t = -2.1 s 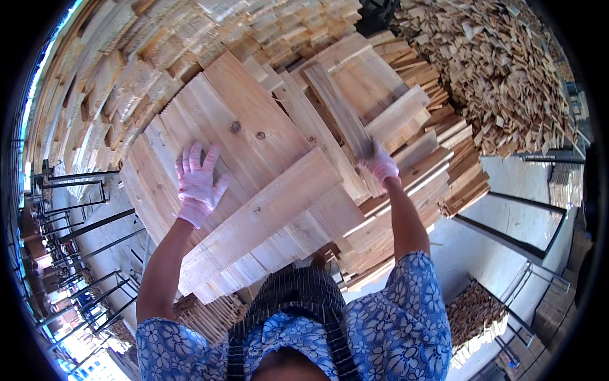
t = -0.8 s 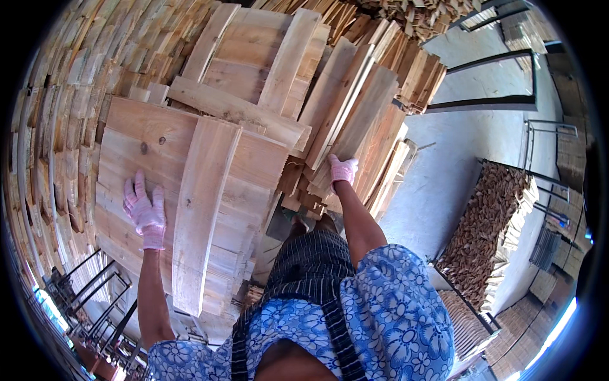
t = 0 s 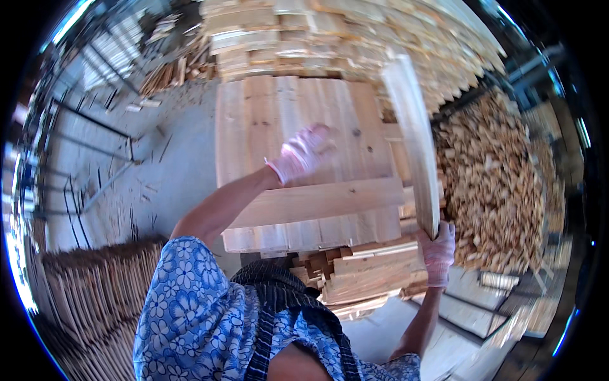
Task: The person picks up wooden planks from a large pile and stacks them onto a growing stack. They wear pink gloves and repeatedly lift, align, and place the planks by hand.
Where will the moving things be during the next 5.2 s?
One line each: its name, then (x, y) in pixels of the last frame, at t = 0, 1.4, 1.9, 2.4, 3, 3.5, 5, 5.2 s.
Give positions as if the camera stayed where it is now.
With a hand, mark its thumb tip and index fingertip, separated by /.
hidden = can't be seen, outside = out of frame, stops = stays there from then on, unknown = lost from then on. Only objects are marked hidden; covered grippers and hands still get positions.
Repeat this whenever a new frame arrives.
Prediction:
wooden plank pair: (415, 143) (306, 96) stops
knotted wooden planks: hidden hidden (406, 247) (406, 247) (397, 241) (383, 249) (383, 206) (326, 167)
plain wooden planks: hidden hidden hidden (418, 287) (388, 260) (387, 262) (395, 218) (360, 180)
light wooden plank pair: hidden hidden hidden (416, 299) (391, 272) (393, 270) (421, 228) (407, 214)
left hand: (330, 159)/(333, 139) (248, 119)/(262, 88) (296, 176)/(313, 150) (355, 268)/(373, 251) (350, 255)/(354, 233) (334, 269)/(335, 243) (354, 290)/(356, 232) (323, 224)/(305, 178)
right hand: (419, 234)/(433, 227) (334, 120)/(324, 88) (313, 221)/(298, 188) (334, 250)/(353, 236) (345, 271)/(352, 287) (346, 267)/(349, 281) (373, 272)/(396, 247) (355, 218)/(366, 198)

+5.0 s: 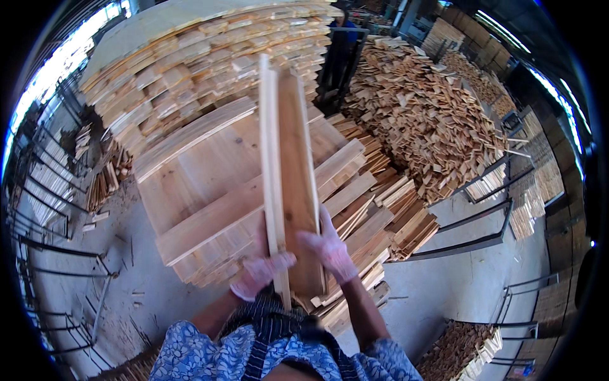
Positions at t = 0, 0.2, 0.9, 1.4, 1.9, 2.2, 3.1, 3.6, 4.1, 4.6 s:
knotted wooden planks: (273, 176) (217, 176) (183, 192) (193, 205) (178, 212) (172, 216) (174, 215) (180, 213) stops
plain wooden planks: (297, 181) (254, 171) (248, 185) (248, 178) (242, 173) (203, 193) (189, 197) stops
light wooden plank pair: (313, 171) (295, 169) (243, 162) (273, 159) (275, 155) (275, 155) (283, 160) (245, 173) (242, 171) (221, 182)
left hand: (293, 259)/(268, 211) (238, 220)/(210, 193) (200, 190)/(171, 176) (215, 212)/(189, 195) (189, 196)/(160, 185) (172, 193)/(154, 194) (150, 173)/(145, 184) (153, 174)/(149, 185) (154, 173)/(150, 187) (159, 176)/(152, 181)
right hand: (302, 235)/(317, 205) (261, 200)/(270, 182) (241, 179)/(254, 142) (269, 170)/(277, 144) (228, 182)/(236, 150) (189, 191)/(197, 161) (264, 159)/(275, 128) (243, 155)/(240, 164) (246, 153)/(245, 146) (213, 162)/(215, 153)

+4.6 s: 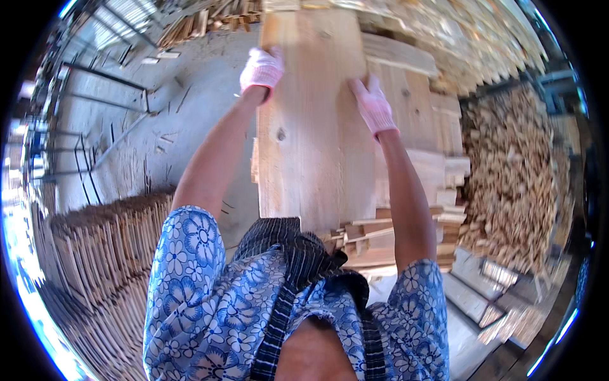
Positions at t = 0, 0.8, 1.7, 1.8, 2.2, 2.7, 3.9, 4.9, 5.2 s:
knotted wooden planks: (281, 110) (272, 94) stops
light wooden plank pair: (354, 114) (354, 135) stops
bundle of wooden planks: hidden (409, 234) (400, 240) (400, 240) (395, 243) (394, 245) (402, 255) (320, 150) (311, 147)
pale wooden planks: hidden (378, 273) (361, 273) (360, 273) (358, 272) (356, 271) (364, 293) (423, 160) (407, 153)
left hand: (281, 60)/(266, 59) (349, 255)/(356, 244) (370, 233)/(390, 230) (370, 234)/(390, 232) (375, 232)/(395, 222) (362, 238)/(382, 234) (361, 250)/(378, 232) (308, 171)/(298, 118) (300, 166)/(288, 115)
right hand: (359, 91)/(364, 81) (331, 270)/(331, 271) (341, 264)/(347, 273) (340, 264)/(345, 274) (337, 259)/(341, 273) (337, 267)/(329, 267) (345, 286)/(340, 290) (410, 149)/(423, 146) (383, 116)/(412, 97)

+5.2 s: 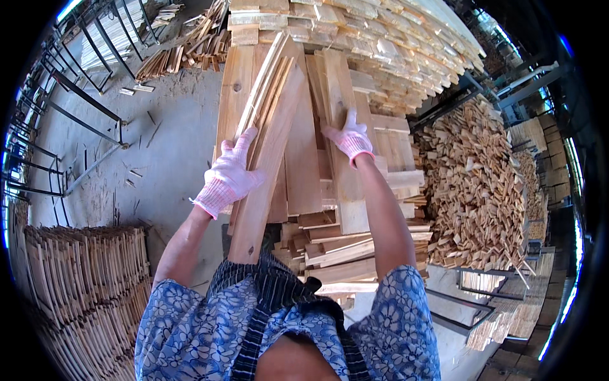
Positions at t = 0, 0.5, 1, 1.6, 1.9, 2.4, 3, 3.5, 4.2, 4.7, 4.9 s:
bundle of wooden planks: (262, 148) (263, 147) (263, 150) (264, 139) (271, 138) (277, 129) (272, 131) (251, 121) (237, 111) (255, 114) (258, 123)
pale wooden planks: (343, 143) (328, 154) stops
reddish plank with dark knot: hidden (372, 135) (358, 135) (354, 136) (358, 136) (350, 143) stops
planks with round grey knot: hidden hidden hidden hidden hidden (307, 146) (375, 133) (370, 124) stops
wide wooden plank pair: hidden hidden hidden hidden hidden hidden hidden hidden (353, 241) (381, 263) (433, 195)
left hand: (255, 173)/(246, 129) (252, 178)/(244, 134) (262, 173)/(247, 129) (263, 161)/(231, 131) (269, 163)/(238, 144) (275, 162)/(259, 143) (288, 139)/(274, 112) (266, 126)/(252, 99) (255, 112)/(241, 88) (264, 130)/(258, 105) (265, 131)/(255, 106)
right hand: (330, 129)/(357, 112) (364, 144)/(378, 130) (337, 128)/(348, 117) (335, 133)/(357, 112) (346, 123)/(354, 114) (293, 128)/(313, 114) (369, 116)/(379, 108) (403, 165)/(413, 158) (329, 236)/(326, 250) (349, 281)/(354, 280) (385, 257)/(400, 255)

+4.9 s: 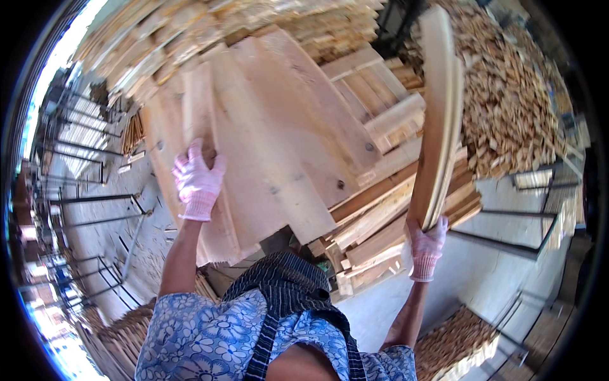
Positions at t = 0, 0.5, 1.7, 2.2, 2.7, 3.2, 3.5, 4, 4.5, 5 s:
bundle of wooden planks: (205, 157) (184, 172) (164, 159) (194, 145) (249, 158) (221, 188) (179, 260) (251, 298) (292, 265) (286, 252)
wide wooden plank pair: (438, 124) (307, 135) (316, 143) (316, 143) (316, 143) (316, 143) (297, 103) (313, 101) (251, 107) (201, 70)
single wooden plank: hidden hidden (400, 233) (455, 187) (260, 190) (230, 197) (169, 263) (243, 297) (287, 259) (279, 245)
left hand: (215, 160)/(192, 144) (202, 173)/(181, 155) (170, 150)/(154, 139) (199, 148)/(188, 137) (241, 145)/(235, 131) (200, 159)/(215, 153) (169, 261)/(184, 225) (234, 305)/(246, 281) (283, 266)/(303, 247) (274, 251)/(296, 229)
right hand: (410, 222)/(427, 212) (307, 172)/(319, 131) (375, 238)/(394, 240) (436, 219)/(456, 191) (245, 191)/(255, 150) (256, 217)/(262, 165) (284, 121)/(297, 87) (268, 107)/(269, 64) (254, 133)/(225, 108) (208, 89)/(180, 73)

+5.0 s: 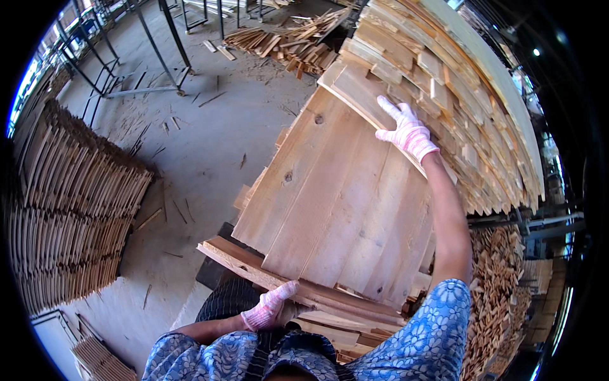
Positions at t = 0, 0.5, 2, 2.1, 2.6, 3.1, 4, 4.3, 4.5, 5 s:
bundle of wooden planks: (290, 289) (287, 286) (221, 249) (201, 230) (336, 223) (331, 213) (324, 227) (332, 237) (339, 238) (357, 237)
wide wooden plank pair: (388, 116) (383, 121) (387, 128) (387, 128) (387, 128) (387, 128) (387, 128) (378, 134) (382, 134) (412, 158)
single wooden plank: (300, 285) (294, 280) (230, 244) (211, 226) (344, 219) (335, 208) (327, 222) (336, 234) (343, 236) (361, 235)
left hand: (291, 283)/(309, 280) (304, 309)/(309, 296) (232, 258)/(236, 246) (210, 245)/(210, 226) (333, 254)/(380, 218) (355, 252)/(388, 217) (307, 236)/(337, 223) (310, 252)/(341, 228) (325, 295)/(357, 274) (330, 264)/(365, 253)
right hand: (378, 135)/(381, 99) (365, 130)/(367, 102) (399, 300)/(429, 297) (417, 312)/(422, 312) (406, 281)/(401, 292) (371, 257)/(396, 224) (405, 212)/(419, 181) (400, 167)/(415, 136) (393, 158)/(406, 131) (329, 365)/(338, 369)

